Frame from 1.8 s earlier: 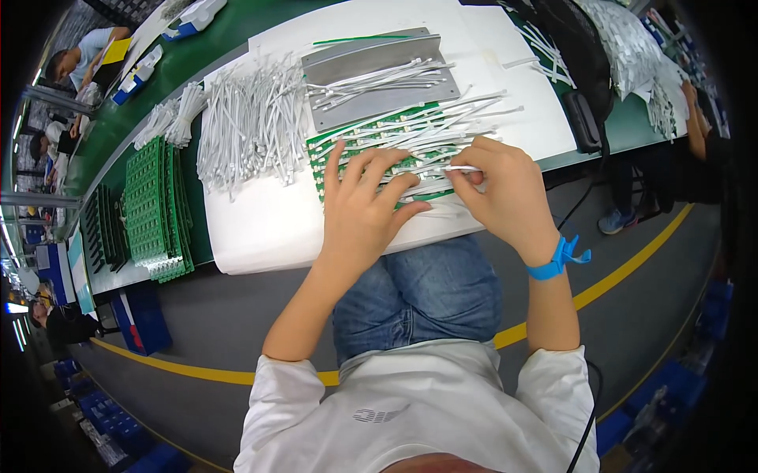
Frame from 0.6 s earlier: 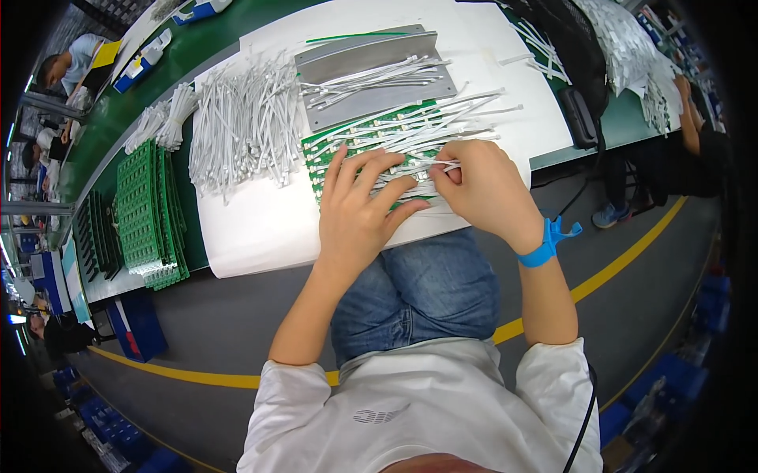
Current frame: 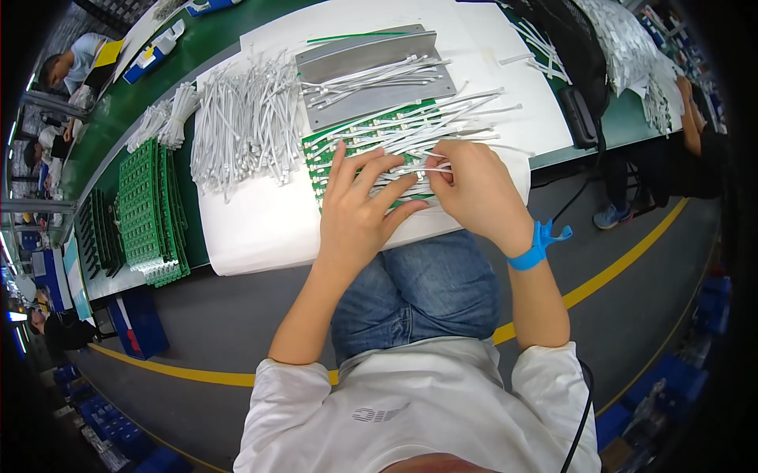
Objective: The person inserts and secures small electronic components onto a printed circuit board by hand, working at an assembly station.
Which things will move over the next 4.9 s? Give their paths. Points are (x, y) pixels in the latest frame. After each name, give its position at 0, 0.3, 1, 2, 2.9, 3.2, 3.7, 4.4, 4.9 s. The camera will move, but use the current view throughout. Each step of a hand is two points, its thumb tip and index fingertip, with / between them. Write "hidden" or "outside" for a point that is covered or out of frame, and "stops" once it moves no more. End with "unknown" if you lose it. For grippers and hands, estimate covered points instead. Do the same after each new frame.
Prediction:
white connector wires: (441, 169) (441, 170) (443, 168) (573, 172) (463, 185) (458, 184) (451, 181) (439, 177) (448, 179)
left hand: (417, 206)/(412, 180) (419, 206)/(412, 180) (419, 206)/(411, 182) (409, 191)/(409, 175) stops
right hand: (432, 171)/(434, 168) (432, 171)/(435, 168) (431, 172)/(436, 166) (533, 167)/(528, 159) (447, 191)/(452, 185) (445, 188)/(447, 182) (438, 184)/(443, 182) (442, 184)/(442, 182) (440, 185)/(448, 188)

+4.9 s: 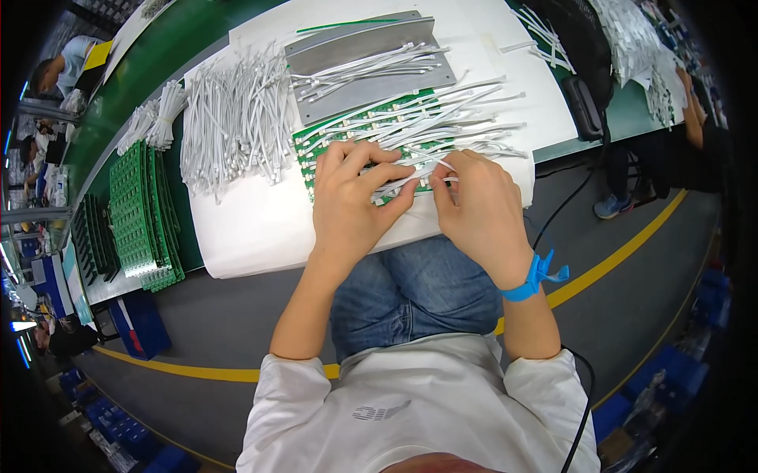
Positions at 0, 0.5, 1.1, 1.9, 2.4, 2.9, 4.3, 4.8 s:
white connector wires: (448, 173) (444, 171) (442, 171) (457, 255) (476, 249) (481, 101) (453, 99) (453, 97)
left hand: (405, 184)/(406, 170) (404, 185)/(404, 171) (401, 184)/(405, 169) (402, 187)/(399, 167) (407, 171)/(410, 137) (448, 169)/(421, 110) (449, 177)/(420, 115) (453, 181)/(417, 115)
right hand: (439, 179)/(447, 183) (436, 180)/(443, 182) (439, 183)/(443, 182) (446, 251)/(484, 238) (458, 257)/(458, 247) (475, 105)/(476, 101) (436, 112)/(436, 106) (434, 108)/(436, 108)

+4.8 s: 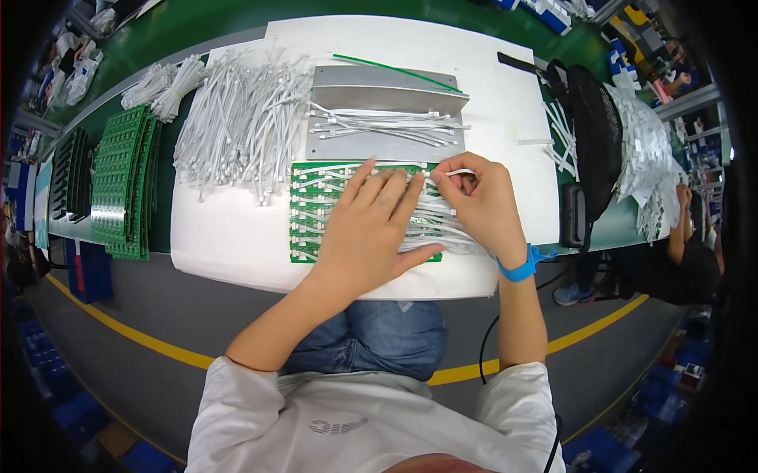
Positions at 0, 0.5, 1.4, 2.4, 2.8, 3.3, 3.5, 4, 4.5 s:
small bunch of white connector wires: hidden hidden hidden (383, 118) (384, 111) (411, 91) (529, 44) (486, 175) (470, 181)
right hand: (435, 177)/(437, 177) (437, 177)/(439, 177) (444, 175)/(443, 170) (394, 130)/(400, 121) (406, 129)/(398, 118) (423, 103)/(414, 88) (525, 61)/(523, 44) (465, 179)/(466, 179) (450, 190)/(454, 183)

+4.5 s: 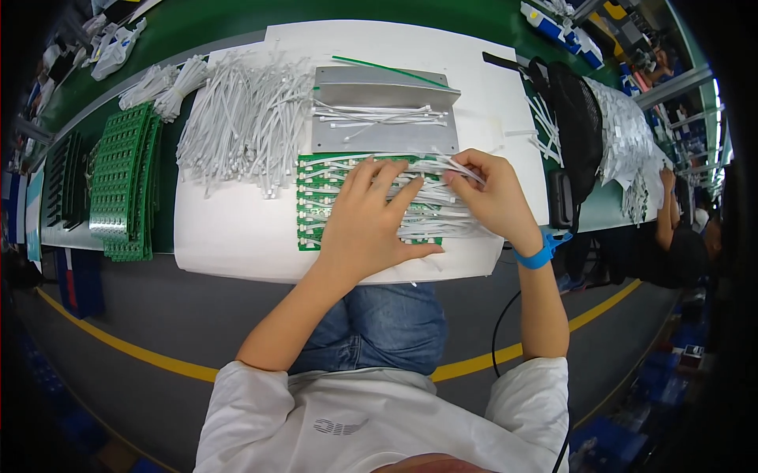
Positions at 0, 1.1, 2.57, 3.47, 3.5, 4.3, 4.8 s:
small bunch of white connector wires: (464, 171) (445, 172) (464, 157) (473, 166) (469, 173) (480, 178) (441, 188)
left hand: (432, 247)/(417, 181) (431, 249)/(414, 182) (447, 237)/(424, 172) (451, 243)/(432, 173) (449, 242)/(432, 172) (425, 244)/(414, 189) (424, 247)/(416, 198)
right hand: (446, 180)/(448, 174) (431, 179)/(438, 173) (456, 157)/(458, 158) (460, 169)/(467, 155) (458, 167)/(466, 152) (469, 184)/(468, 176) (444, 195)/(430, 177)

